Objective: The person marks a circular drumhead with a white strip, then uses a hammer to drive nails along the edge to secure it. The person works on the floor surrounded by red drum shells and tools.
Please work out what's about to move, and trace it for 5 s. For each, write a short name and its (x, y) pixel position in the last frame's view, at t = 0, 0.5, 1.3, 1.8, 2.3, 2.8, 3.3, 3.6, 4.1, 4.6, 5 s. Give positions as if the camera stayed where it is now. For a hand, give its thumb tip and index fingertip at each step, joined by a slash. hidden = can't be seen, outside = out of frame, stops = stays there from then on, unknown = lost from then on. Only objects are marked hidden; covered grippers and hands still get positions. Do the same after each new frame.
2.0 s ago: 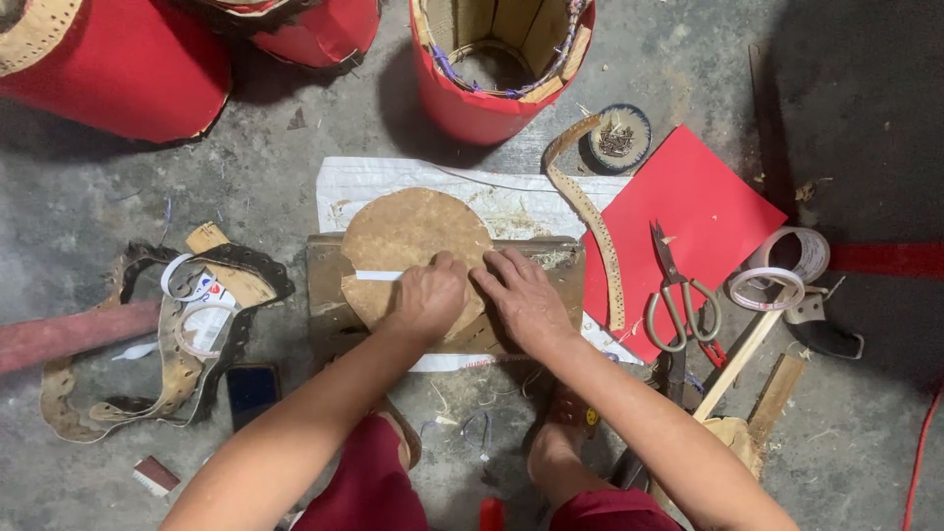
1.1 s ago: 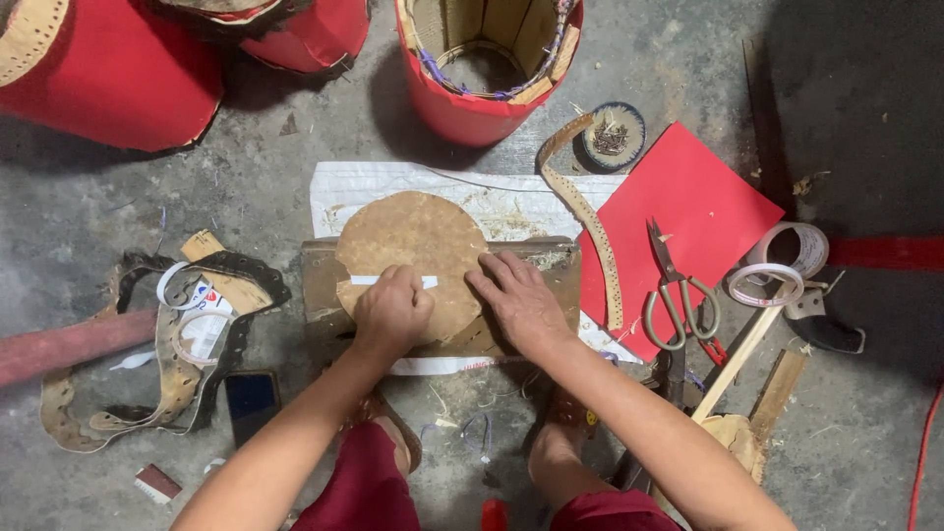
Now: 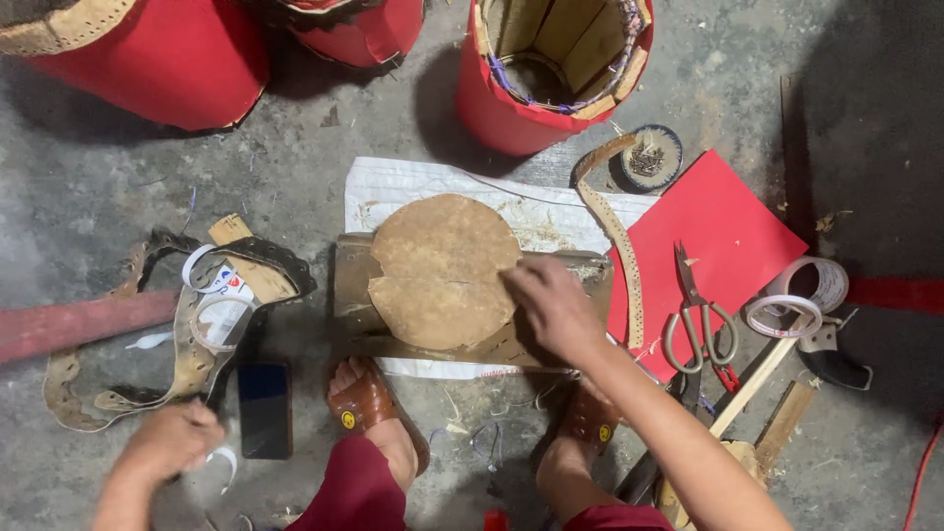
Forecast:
round tan hide drumhead: (444, 271) (450, 273) (446, 272) (448, 270) (449, 270) (447, 275) (443, 276) (442, 282) (442, 280) (490, 287) (610, 282)
white paper strip: (224, 466) (220, 444) stops
left hand: (222, 436)/(223, 435) (359, 339)/(351, 334) (394, 251)/(389, 204) (441, 343)/(442, 321) (453, 344)/(446, 315) (399, 333)/(397, 349) (409, 327)/(398, 346) (408, 332)/(392, 352) (380, 316)/(383, 345) (372, 312)/(387, 283) (385, 295)/(392, 274)
right hand: (518, 295)/(505, 272) (522, 257)/(522, 256) (525, 277)/(520, 246) (528, 316)/(534, 265) (531, 324)/(547, 285) (525, 343)/(522, 310) (519, 317)/(506, 293) (500, 306)/(488, 295) (476, 317)/(473, 302) (589, 270)/(573, 250) (696, 291)/(702, 304)

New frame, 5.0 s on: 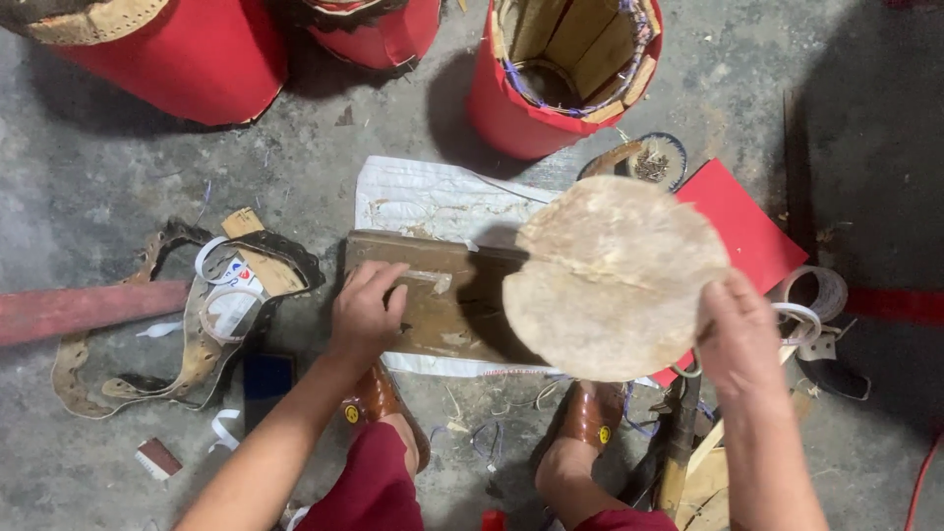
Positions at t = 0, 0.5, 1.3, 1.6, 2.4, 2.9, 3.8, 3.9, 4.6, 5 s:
round tan hide drumhead: (617, 279) (555, 301) (547, 311) (544, 307) (542, 309) (532, 334) (557, 360) (535, 357) (511, 317) (565, 313)
left hand: (397, 286)/(404, 266) (415, 280)/(405, 283) (231, 309)/(201, 287) (214, 319)/(186, 329) (375, 319)/(366, 315) (467, 347)/(467, 330) (422, 294)/(478, 311) (446, 316)/(456, 291) (450, 320)/(453, 326) (481, 341)/(487, 305)
right hand: (701, 289)/(707, 301) (645, 308)/(638, 296) (618, 309)/(604, 291) (615, 319)/(598, 300) (620, 318)/(616, 316) (629, 341)/(616, 341) (572, 401)/(579, 418) (566, 395)/(573, 418) (610, 336)/(596, 296) (644, 345)/(634, 329)

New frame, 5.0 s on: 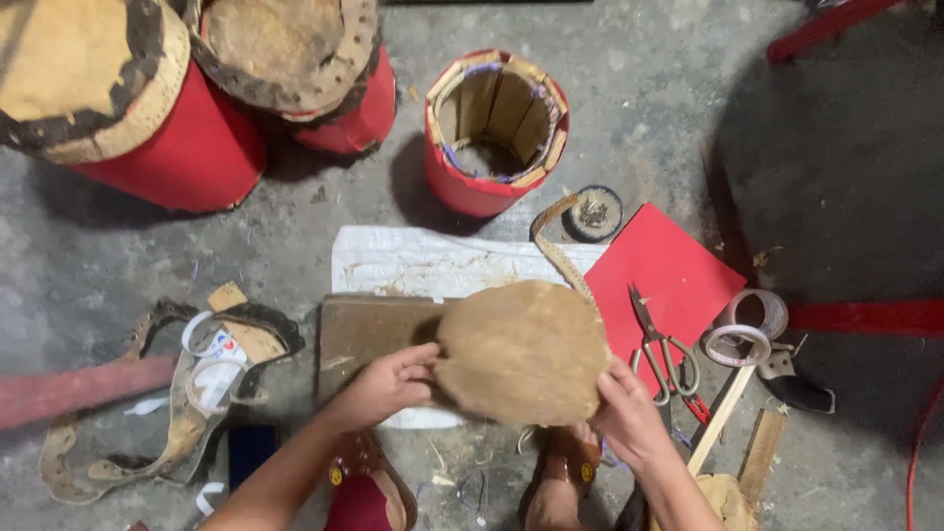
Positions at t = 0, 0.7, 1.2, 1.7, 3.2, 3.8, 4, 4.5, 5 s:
round tan hide drumhead: (522, 354) (701, 318) (761, 334) (496, 388) (482, 361) (479, 352) (483, 355) (473, 345) (440, 339)
open red drum shell with wooden staves: (494, 131) (515, 134) (498, 382) hidden hidden hidden hidden hidden hidden
left hand: (440, 385)/(449, 352) (464, 191)/(484, 201) (470, 435)/(466, 456) (362, 367)/(399, 321) (481, 324)/(484, 273) (412, 352)/(401, 355) (413, 347)/(402, 354) (390, 346)/(384, 359) (366, 319)/(373, 296)
right hand: (601, 377)/(592, 363) (776, 379)/(781, 341) (842, 415)/(844, 378) (611, 415)/(587, 367) (561, 385)/(582, 317) (561, 370)/(572, 326) (570, 381)/(577, 332) (601, 394)/(587, 385) (627, 426)/(627, 409)

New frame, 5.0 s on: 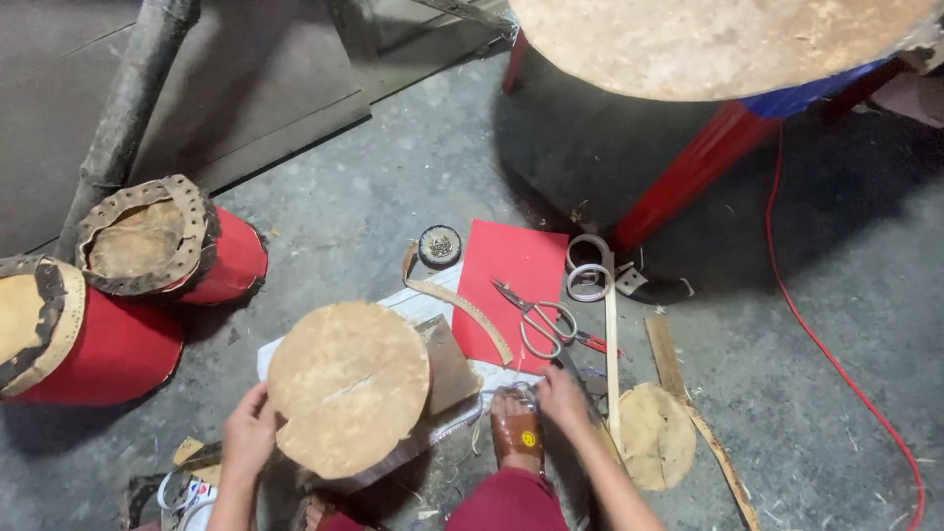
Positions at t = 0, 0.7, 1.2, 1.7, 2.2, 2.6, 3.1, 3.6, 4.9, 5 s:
round tan hide drumhead: (348, 388) (356, 381) (360, 375) (380, 381) (369, 402) (353, 395) stops
large metal scissors: (533, 314) (532, 313) (537, 375) (466, 364) (428, 311) (530, 300) (478, 359) (458, 376) (536, 387) (536, 387)
left hand: (277, 397)/(280, 381) (270, 367)/(256, 332) (275, 335)/(284, 325) (293, 363)/(300, 354) (275, 409)/(281, 398) (219, 421)/(219, 403) (406, 424)/(417, 363) (418, 431)/(416, 364) (445, 438)/(413, 388) (422, 412)/(404, 381)
right hand: (538, 384)/(537, 372) (549, 341)/(558, 330) (492, 380)/(491, 396) (410, 398)/(417, 368) (411, 345)/(402, 312) (503, 332)/(498, 313) (453, 389)/(451, 379) (424, 389)/(422, 380) (501, 333)/(496, 324) (489, 334)/(478, 323)

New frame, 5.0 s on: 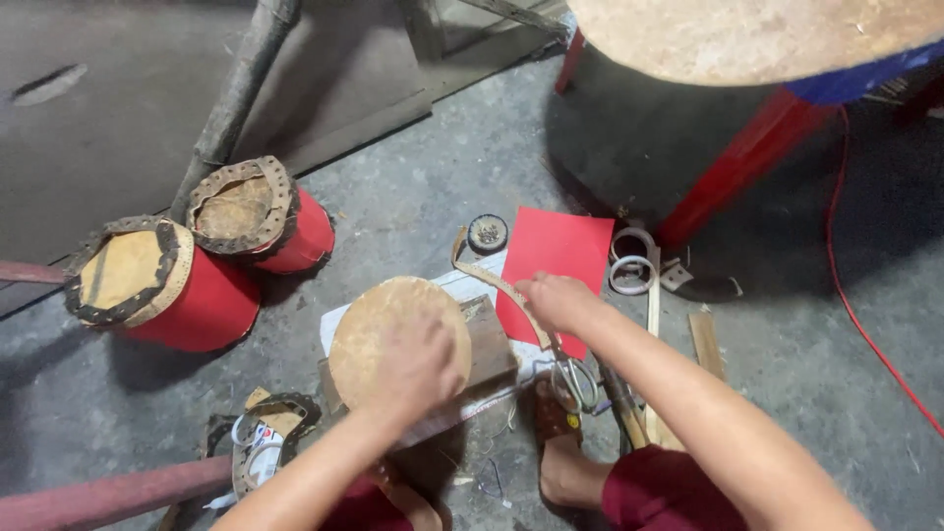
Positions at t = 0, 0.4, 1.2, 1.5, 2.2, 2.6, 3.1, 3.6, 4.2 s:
round tan hide drumhead: (398, 347) (410, 354) (432, 361) (433, 358) (424, 371) (414, 380) (413, 365) (422, 368) (412, 364)
left hand: (462, 366)/(448, 335) (366, 332)/(353, 319) (370, 383)/(367, 383) (368, 384)/(365, 378) (406, 314)/(409, 288) (402, 305)/(398, 298) (405, 302)/(404, 279) (375, 306)/(415, 287) (393, 307)/(417, 297)
right hand: (527, 309)/(517, 299) (437, 306)/(443, 291) (457, 317)/(466, 306) (455, 320)/(464, 308) (443, 325)/(449, 312) (438, 325)/(443, 309) (440, 298)/(446, 302) (444, 304)/(457, 324) (509, 241)/(503, 231)

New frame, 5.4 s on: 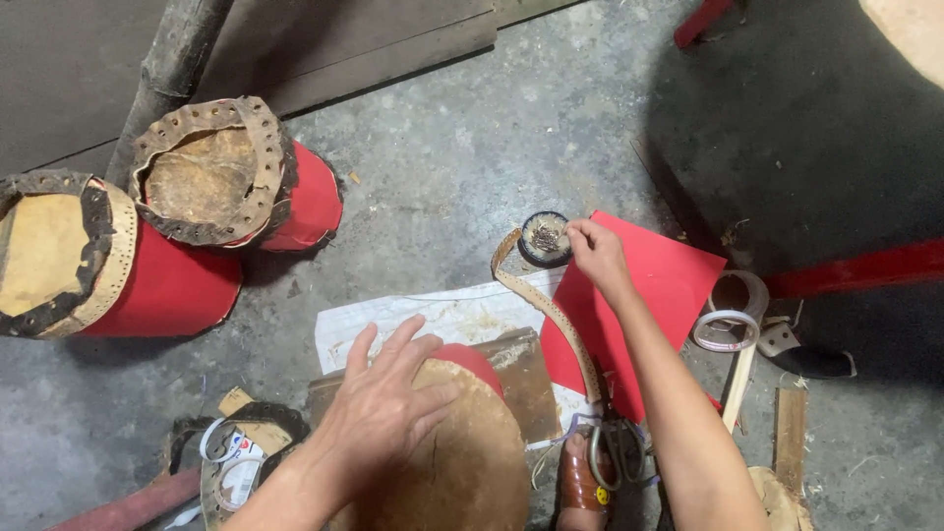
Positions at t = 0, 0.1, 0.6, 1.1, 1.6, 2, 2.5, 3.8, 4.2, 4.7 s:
round tan hide drumhead: (435, 450) (437, 452) (430, 468) (426, 473) (426, 476) stops
left hand: (451, 411)/(459, 397) (448, 406)/(458, 398) (450, 384)/(448, 393) (440, 390)/(453, 393) (468, 393)/(456, 396) (452, 385)/(442, 401) (462, 384)/(449, 398) (455, 386)/(446, 386) (467, 391)/(456, 395) (468, 391)/(457, 389)
right hand: (572, 232)/(563, 237) (552, 266)/(545, 272) (459, 380)/(470, 387) (463, 377)/(458, 378) (468, 389)/(458, 380) (456, 392)/(470, 395) (449, 400)/(458, 397) (479, 379)/(480, 387) (482, 383)/(479, 391) (498, 400)/(500, 412)

